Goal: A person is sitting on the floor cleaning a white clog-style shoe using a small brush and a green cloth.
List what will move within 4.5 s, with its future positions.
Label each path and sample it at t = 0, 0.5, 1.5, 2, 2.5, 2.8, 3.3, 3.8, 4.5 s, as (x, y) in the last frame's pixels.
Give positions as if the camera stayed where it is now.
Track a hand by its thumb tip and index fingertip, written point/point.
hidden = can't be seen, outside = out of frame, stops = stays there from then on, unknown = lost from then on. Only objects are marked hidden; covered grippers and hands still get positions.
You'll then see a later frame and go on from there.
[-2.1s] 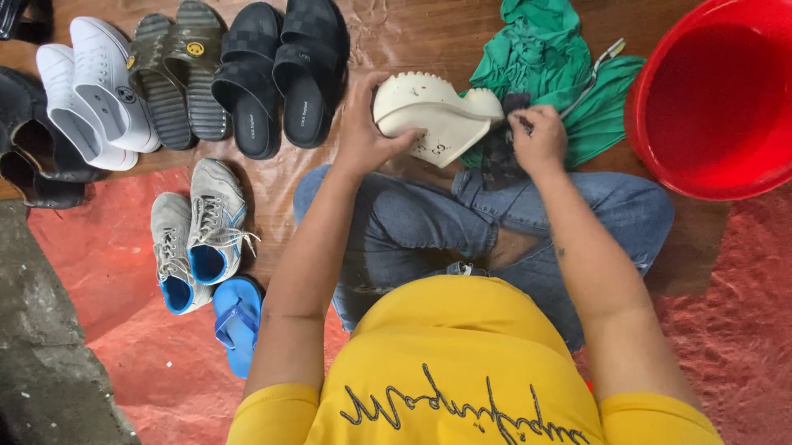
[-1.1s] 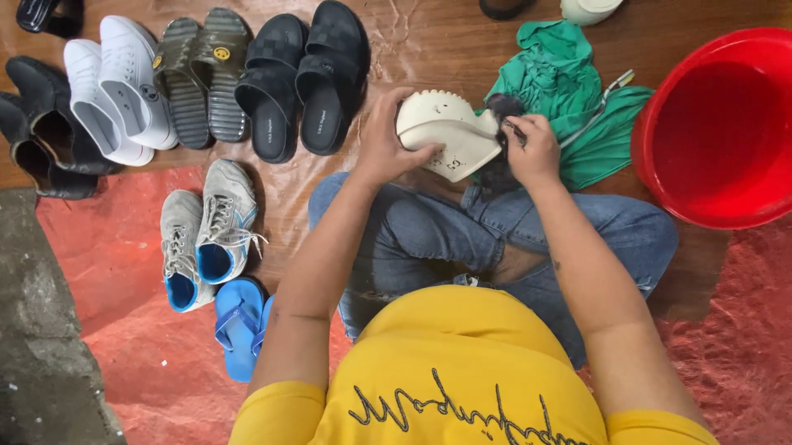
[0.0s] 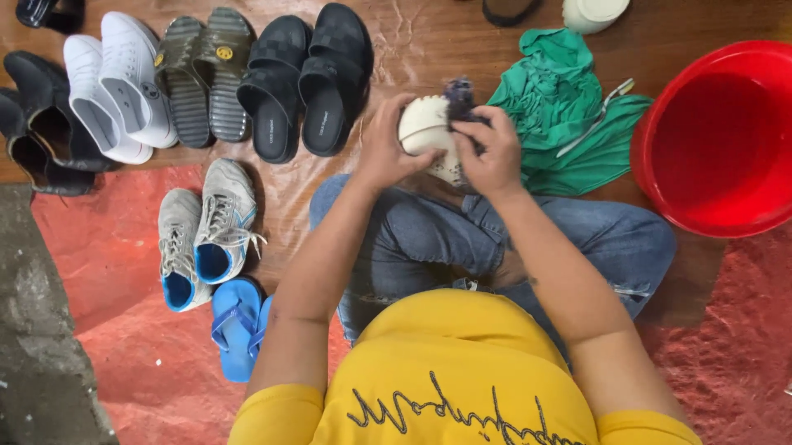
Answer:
cream platform clog: (433, 136) (442, 140) (440, 136) (451, 138) (449, 138) (435, 135) (450, 139) stops
dark patterned rag: (463, 109) (485, 124) (480, 122) (520, 135) (510, 146) (466, 120) (509, 154) (500, 136) (505, 146)
right hand: (454, 135)/(453, 127) (476, 140)/(475, 135) (477, 138)/(476, 133) (519, 126)/(522, 120) (510, 147)/(508, 146) (460, 132)/(459, 113) (514, 148)/(514, 139) (503, 144)/(502, 137) (506, 144)/(506, 136)

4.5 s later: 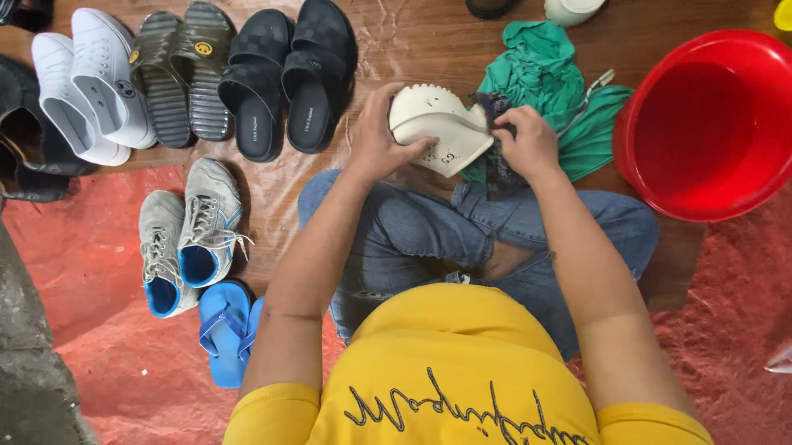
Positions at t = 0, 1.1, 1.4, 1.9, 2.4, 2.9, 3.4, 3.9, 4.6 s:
dark patterned rag: (495, 136) (499, 141) (497, 149) (523, 164) (498, 131) (502, 138) (502, 142) (508, 151) (495, 144)
left hand: (433, 145)/(403, 83) (421, 113)/(381, 82) (419, 112)/(381, 83) (413, 100)/(383, 98) (420, 110)/(382, 106) (425, 114)/(385, 104) stops
right hand: (496, 134)/(496, 126) (500, 121)/(501, 104) (500, 148)/(501, 140) (548, 138)/(554, 132) (491, 139)/(496, 133) (491, 149)/(498, 139) (492, 147)/(500, 140) (516, 123)/(525, 120) (491, 131)/(497, 123)

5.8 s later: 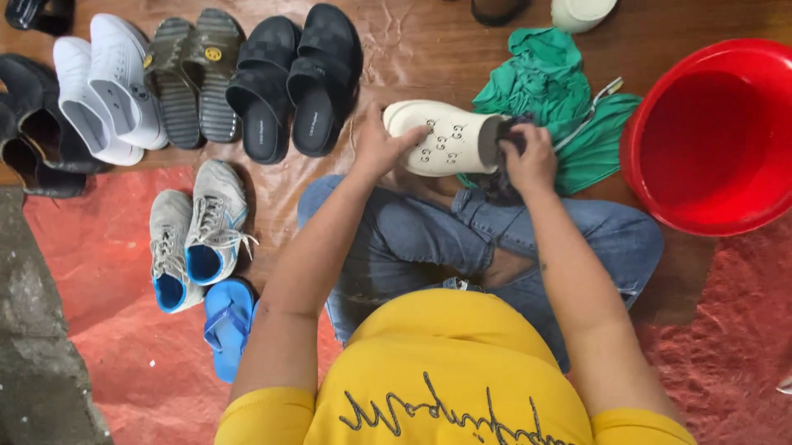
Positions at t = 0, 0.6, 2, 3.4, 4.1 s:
right hand: (502, 145)/(514, 131) (499, 151)/(506, 148) (520, 128)/(529, 128) (496, 142)/(506, 137) (500, 129)/(510, 125)

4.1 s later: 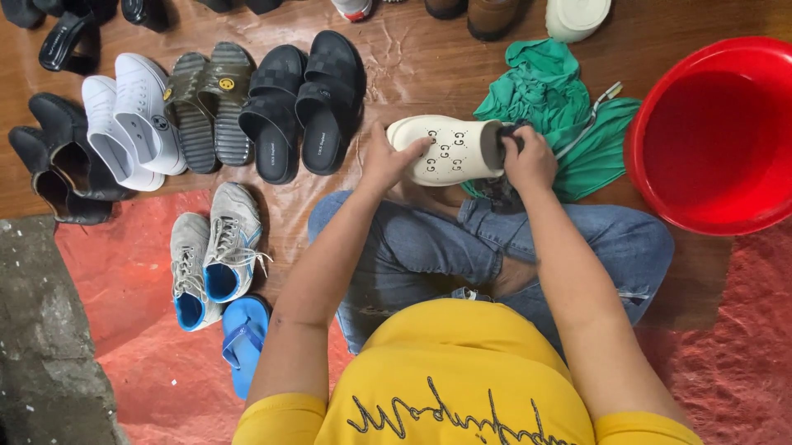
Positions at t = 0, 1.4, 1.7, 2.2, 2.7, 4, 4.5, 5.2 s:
dark patterned rag: (505, 163) (505, 189) (501, 158) (510, 179) (510, 177) (513, 174) (519, 177) (504, 162)
right hand: (506, 140)/(516, 136) (509, 176)/(510, 177) (498, 154)/(501, 143) (517, 156)/(527, 154) (521, 148)/(531, 148) (520, 140)/(533, 138) (534, 139)/(544, 139) (504, 157)/(510, 150)

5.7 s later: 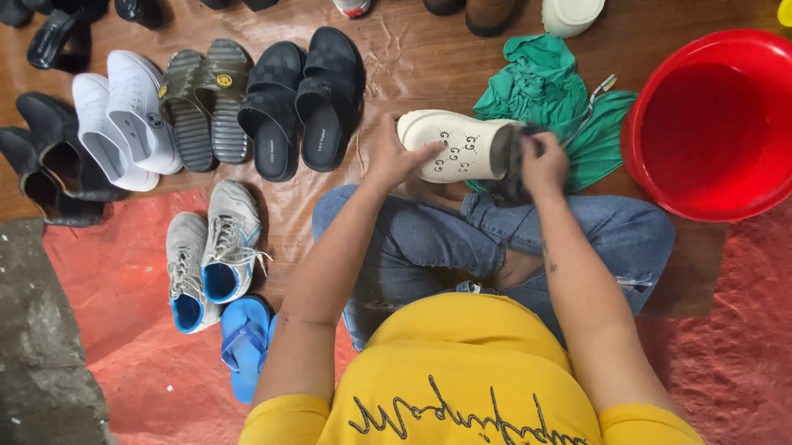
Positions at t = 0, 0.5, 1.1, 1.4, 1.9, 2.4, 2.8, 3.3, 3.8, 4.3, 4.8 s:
cream platform clog: (460, 147) (458, 144) (483, 106) (508, 98) (537, 88) (529, 74) (553, 24) outside outside stops
dark patterned rag: (515, 167) (525, 156) (512, 183) stops
left hand: (442, 146)/(406, 119) (441, 140)/(405, 114) (410, 123)/(402, 102) (415, 182)/(392, 144) (401, 184)/(397, 154) (407, 188)/(401, 151) (409, 192)/(404, 157) (415, 201)/(411, 154) (410, 178)/(414, 148) (446, 161)/(436, 132) (223, 294)/(210, 297)
right hand: (524, 141)/(532, 141) (506, 175)/(511, 155) (513, 147)/(519, 146) (495, 160)/(523, 122) (519, 138)/(549, 118) (533, 102)/(531, 102) (551, 57)/(548, 59) outside (534, 68)/(564, 35) (531, 132)/(528, 133) (521, 134)/(524, 131)

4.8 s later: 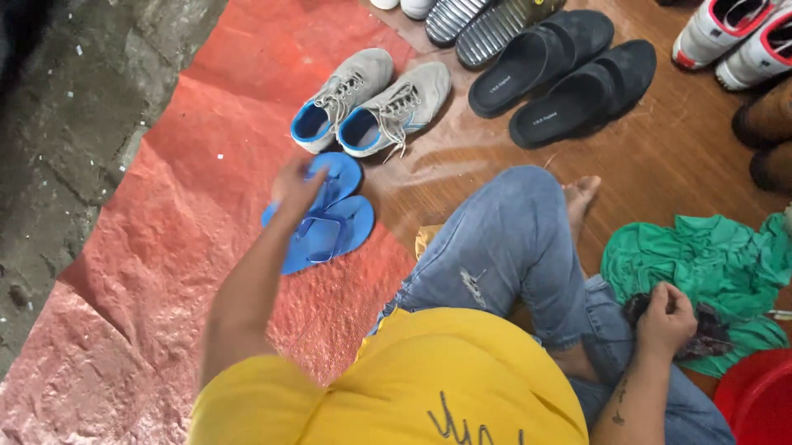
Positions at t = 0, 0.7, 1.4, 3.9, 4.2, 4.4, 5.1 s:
pair of blue flip-flops: (319, 216) (313, 231) (388, 126) hidden (202, 169) (272, 110) (726, 207)
left hand: (325, 170)/(309, 161) (328, 194)/(330, 208) (337, 108)/(353, 108) unknown
right hand: (662, 287)/(663, 287) (617, 293)/(627, 289) (614, 299)/(625, 294) (612, 294)/(619, 287) (635, 304)/(656, 300) (664, 353)/(700, 357) outside

